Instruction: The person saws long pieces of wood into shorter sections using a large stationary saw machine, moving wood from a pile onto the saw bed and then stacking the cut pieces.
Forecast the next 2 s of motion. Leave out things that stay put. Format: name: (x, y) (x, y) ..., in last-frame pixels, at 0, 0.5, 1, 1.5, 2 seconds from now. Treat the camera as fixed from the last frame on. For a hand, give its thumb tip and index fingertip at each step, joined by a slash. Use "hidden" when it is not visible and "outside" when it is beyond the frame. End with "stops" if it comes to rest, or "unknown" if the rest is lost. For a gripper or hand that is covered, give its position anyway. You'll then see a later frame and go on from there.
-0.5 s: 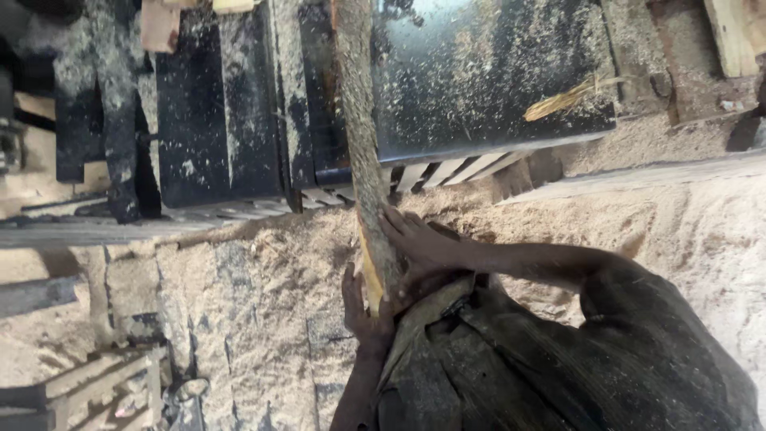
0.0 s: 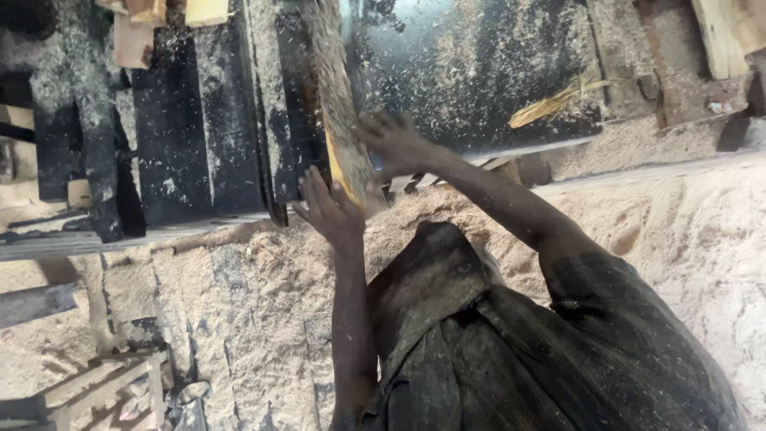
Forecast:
bark-covered wood slab: (335, 84) outside outside hidden hidden
long pale wooden board: (720, 36) (691, 35) (522, 59) (391, 229) (318, 249)
left hand: (332, 183)/(312, 169) (264, 81)/(230, 82) (404, 177)/(409, 182) (389, 362)/(400, 356) (388, 396)/(364, 360)
right hand: (373, 193)/(358, 125) (632, 74)/(671, 53) (446, 199)/(457, 185) (379, 307)/(397, 256) (325, 297)/(338, 234)

